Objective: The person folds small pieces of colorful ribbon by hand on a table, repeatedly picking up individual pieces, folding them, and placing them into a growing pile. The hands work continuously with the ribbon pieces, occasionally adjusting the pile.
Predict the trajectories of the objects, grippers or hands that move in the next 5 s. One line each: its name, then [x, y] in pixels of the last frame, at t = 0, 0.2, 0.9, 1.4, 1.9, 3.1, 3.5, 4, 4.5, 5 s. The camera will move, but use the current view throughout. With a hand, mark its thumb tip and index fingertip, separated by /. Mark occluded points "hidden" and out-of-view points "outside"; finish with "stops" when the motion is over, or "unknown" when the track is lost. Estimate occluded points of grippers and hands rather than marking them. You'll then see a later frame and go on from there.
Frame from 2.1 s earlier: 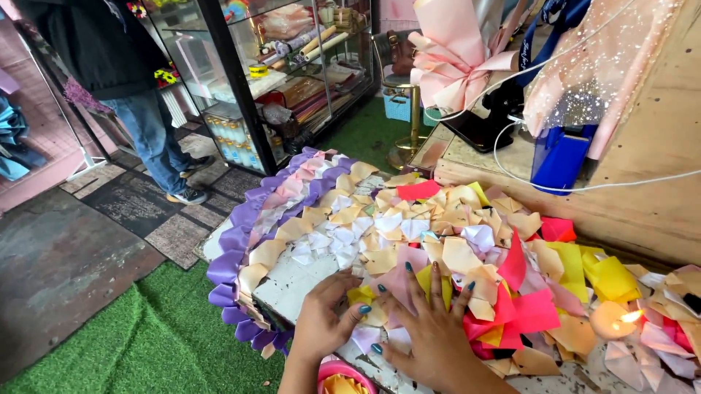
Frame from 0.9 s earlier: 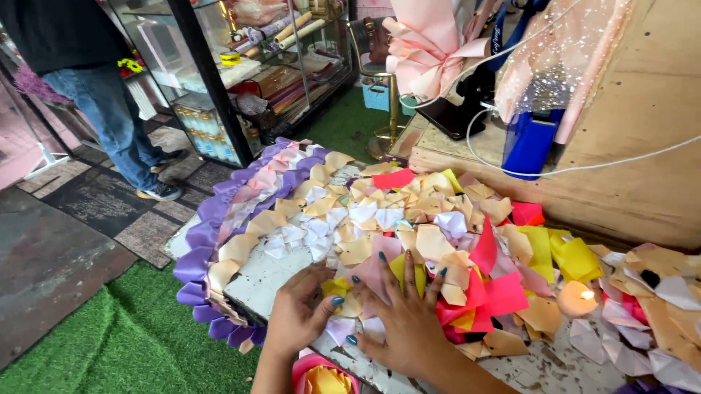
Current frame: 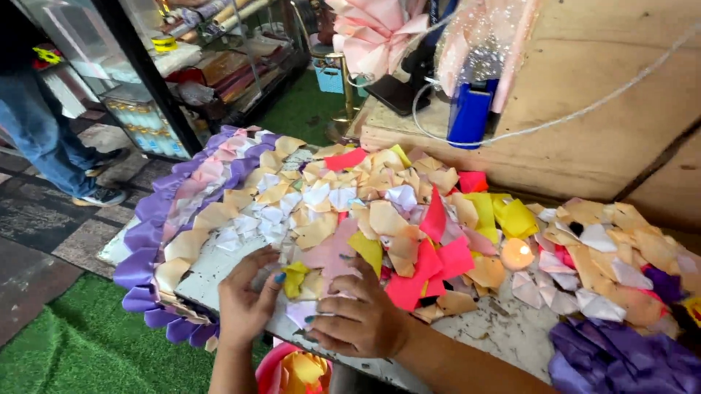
purple satin ribbon petal: [663, 285] [663, 285] [663, 285] [663, 285] [663, 285] [680, 272] [678, 248] outside [402, 172] [380, 192]
small yellow and black box: [693, 311] [693, 311] outside outside outside outside hidden hidden hidden hidden
left hand: [281, 273]/[278, 258] [277, 269]/[275, 262] [503, 296]/[490, 241] [477, 266]/[467, 243] [494, 251]/[480, 229] [670, 247]/[676, 249] [655, 254]/[670, 248] [677, 214]/[662, 208] [379, 184]/[385, 174] [337, 193]/[337, 178]
right hand: [310, 335]/[318, 325] [306, 385]/[350, 358] [672, 300]/outside [673, 318]/[686, 254] [655, 307]/[661, 271] [654, 311]/[700, 249] [652, 301]/[666, 260] [652, 306]/[670, 248] [648, 301]/[670, 248] [649, 307]/[670, 247]

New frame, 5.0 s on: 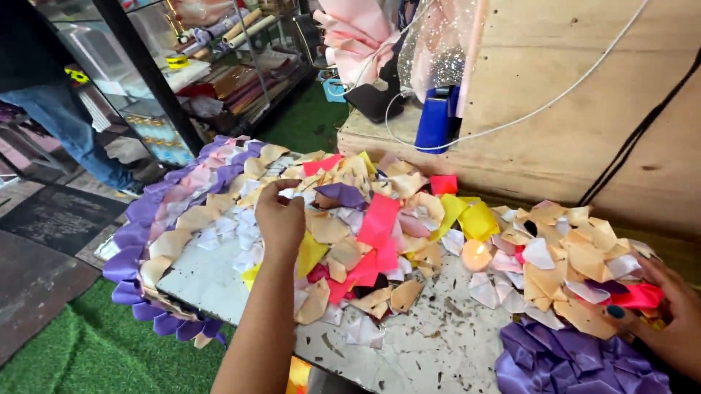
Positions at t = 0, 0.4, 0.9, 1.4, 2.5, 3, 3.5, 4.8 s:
purple satin ribbon petal: [341, 196] [342, 195] [318, 186] [369, 227] [414, 340] [407, 347] [415, 356] [497, 265]
left hand: [298, 198]/[299, 183] [324, 194]/[319, 193] [302, 187]/[299, 189] [350, 218]/[357, 201] [397, 318]/[404, 309] [398, 314]/[402, 285] [406, 316]/[410, 288] [392, 304]/[391, 280]
right hand: [613, 313]/[636, 252] [616, 314]/[636, 253] [675, 296]/[672, 258] [548, 294]/[551, 249] [437, 314]/[431, 307] [423, 316]/[416, 309] [416, 324]/[413, 317] [500, 245]/[499, 240]

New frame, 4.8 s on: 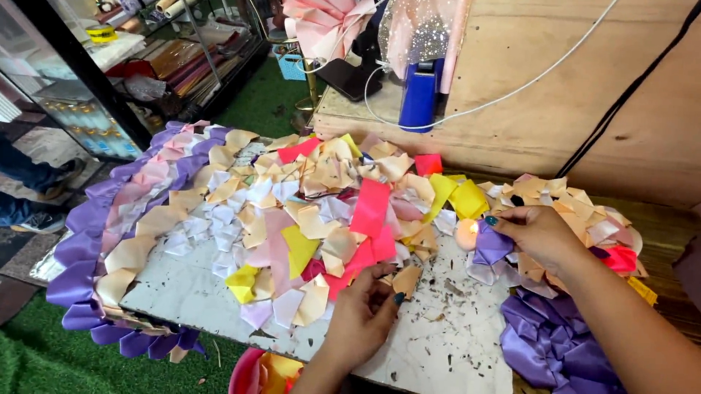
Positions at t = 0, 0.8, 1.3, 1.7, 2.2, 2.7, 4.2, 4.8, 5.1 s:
purple satin ribbon petal: [492, 243] [493, 244] [494, 246] [498, 247] [523, 354] [473, 383] [495, 245] stops
left hand: [398, 296]/[394, 271] [399, 297]/[397, 275] [399, 297]/[397, 275] [399, 297]/[396, 274] [442, 331]/[445, 319] [450, 335]/[458, 358] [416, 322]/[419, 315] stops
right hand: [494, 223]/[491, 218] [492, 223]/[490, 221] [494, 224]/[491, 224] [498, 226]/[495, 224] [522, 323]/[508, 313] [475, 347]/[465, 338] [496, 227]/[491, 230] [494, 224]/[490, 228] [494, 225]/[490, 224]

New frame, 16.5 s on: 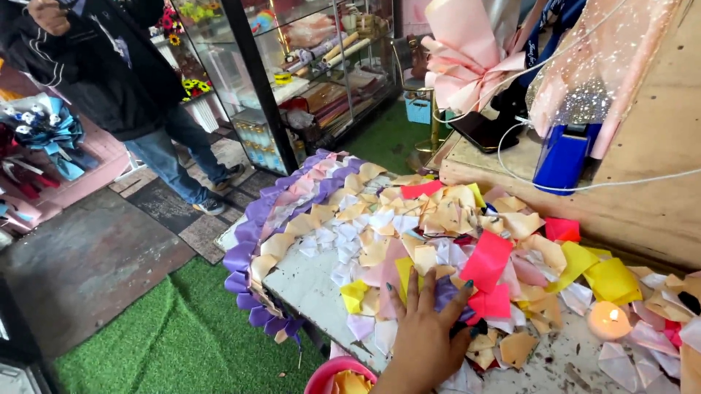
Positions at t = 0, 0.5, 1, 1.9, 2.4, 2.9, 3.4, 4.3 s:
purple satin ribbon petal: [449, 297] [447, 296] [444, 293] [568, 353] hidden hidden hidden hidden
left hand: [471, 329]/[471, 285] [471, 331]/[469, 300] [481, 339]/[457, 277] outside/[550, 316] outside outside outside outside

